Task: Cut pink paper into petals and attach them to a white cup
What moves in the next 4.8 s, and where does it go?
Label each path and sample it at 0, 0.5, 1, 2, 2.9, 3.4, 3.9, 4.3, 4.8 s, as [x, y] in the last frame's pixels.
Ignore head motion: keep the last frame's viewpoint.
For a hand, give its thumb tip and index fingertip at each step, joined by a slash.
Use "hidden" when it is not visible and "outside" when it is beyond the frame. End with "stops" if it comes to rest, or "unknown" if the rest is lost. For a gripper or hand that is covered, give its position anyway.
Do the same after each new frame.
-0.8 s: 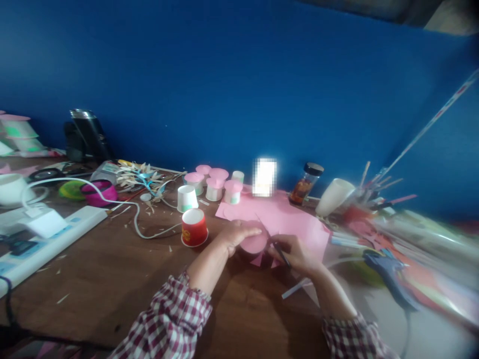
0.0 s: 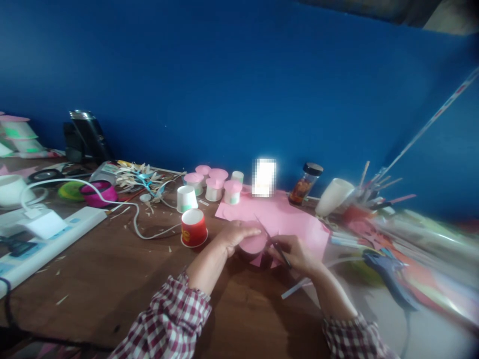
black-handled scissors: [275, 246] [275, 246] [275, 247] [275, 248] [276, 249] [276, 250] [277, 249] [277, 249] [278, 231]
right hand: [267, 249]/[266, 251] [266, 249]/[265, 249] [266, 249]/[266, 252] [267, 251]/[265, 253] [269, 253]/[267, 256] [268, 254]/[268, 259] [271, 256]/[269, 261] [271, 254]/[268, 256] [267, 238]/[269, 228]

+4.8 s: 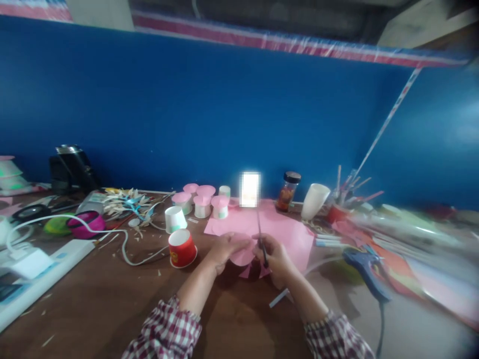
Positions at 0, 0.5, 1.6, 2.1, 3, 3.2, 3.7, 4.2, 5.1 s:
black-handled scissors: [261, 242] [268, 241] [262, 243] [259, 249] [259, 250] [258, 249] [259, 250] [261, 248] [275, 232]
pink paper circle: [242, 252] [250, 233] [237, 237] [238, 238] [238, 241] [238, 242] [238, 242] [238, 242] [235, 232]
left hand: [250, 241]/[247, 238] [258, 234]/[254, 237] [244, 231]/[239, 231] [245, 231]/[245, 234] [244, 233]/[243, 235] [245, 233]/[244, 235] [245, 233]/[243, 235] [245, 232]/[243, 235] [240, 229]/[236, 229]
right hand: [251, 250]/[254, 239] [256, 242]/[259, 231] [255, 246]/[255, 237] [252, 249]/[248, 248] [251, 251]/[248, 252] [250, 252]/[248, 252] [250, 251]/[249, 250] [253, 248]/[251, 247] [279, 238]/[276, 234]

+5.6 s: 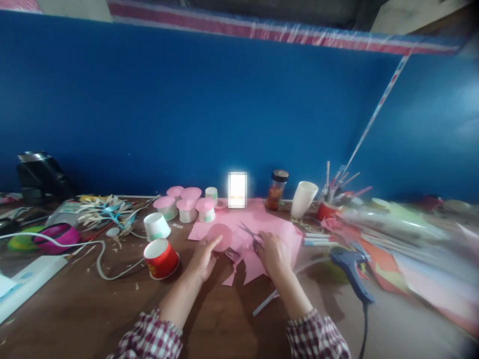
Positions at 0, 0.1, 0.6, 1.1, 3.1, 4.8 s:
pink paper circle: [219, 237] [218, 238] [218, 237] [217, 239] [213, 282] [228, 265]
left hand: [222, 235]/[220, 234] [222, 235]/[220, 235] [222, 236]/[219, 234] [220, 237]/[216, 238] [209, 280]/[211, 272] [227, 266]/[232, 254]
right hand: [257, 243]/[258, 236] [257, 244]/[259, 240] [258, 242]/[255, 246] [227, 263]/[221, 253] [189, 325]/[201, 330] unknown

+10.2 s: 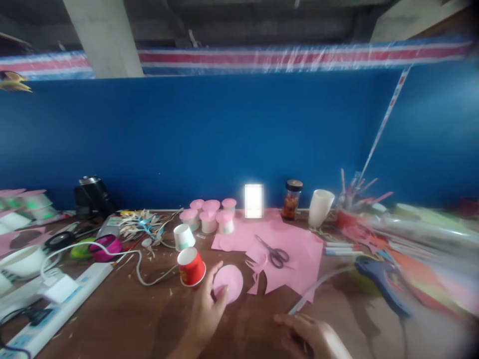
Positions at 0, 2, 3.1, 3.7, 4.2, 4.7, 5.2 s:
pink paper circle: [228, 283] [236, 288] [236, 289] [233, 296] [231, 298] stops
pink paper circle: hidden hidden hidden hidden [227, 244] [227, 245] [223, 285]
left hand: [224, 286]/[221, 263] [228, 281]/[233, 272] [223, 286]/[230, 276] [220, 291]/[227, 288] [219, 296]/[225, 292] [215, 287]/[219, 277] [219, 278]/[221, 270]

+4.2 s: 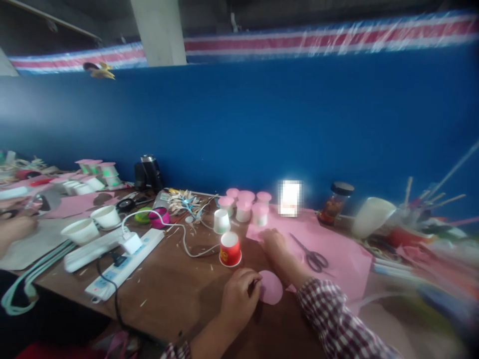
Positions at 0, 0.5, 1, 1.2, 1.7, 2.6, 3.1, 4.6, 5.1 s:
black-handled scissors: [311, 256] [311, 256] [311, 256] [311, 256] [311, 256] [311, 256] [311, 256] [319, 254] [330, 247]
pink paper circle: [269, 287] [270, 289] [270, 289] [270, 289] [265, 283] [327, 307] [308, 298] [285, 283] [298, 249]
pink paper circle: [263, 235] [266, 236] [267, 274] [249, 272] [235, 285] [284, 224] hidden hidden hidden
left hand: [256, 282]/[262, 280] [256, 273]/[259, 265] [266, 267]/[263, 259] [248, 265]/[247, 258] [232, 277]/[232, 269] [281, 223]/[279, 212] [297, 276]/[297, 290] [282, 281]/[277, 259] [300, 249]/[294, 246]
right hand: [264, 241]/[261, 239] [276, 231]/[271, 225] [278, 260]/[269, 246] [279, 267]/[271, 256] [279, 295]/[277, 299] [342, 303]/[331, 301] [335, 304]/[323, 307] [319, 254]/[313, 244] [322, 255]/[320, 242]

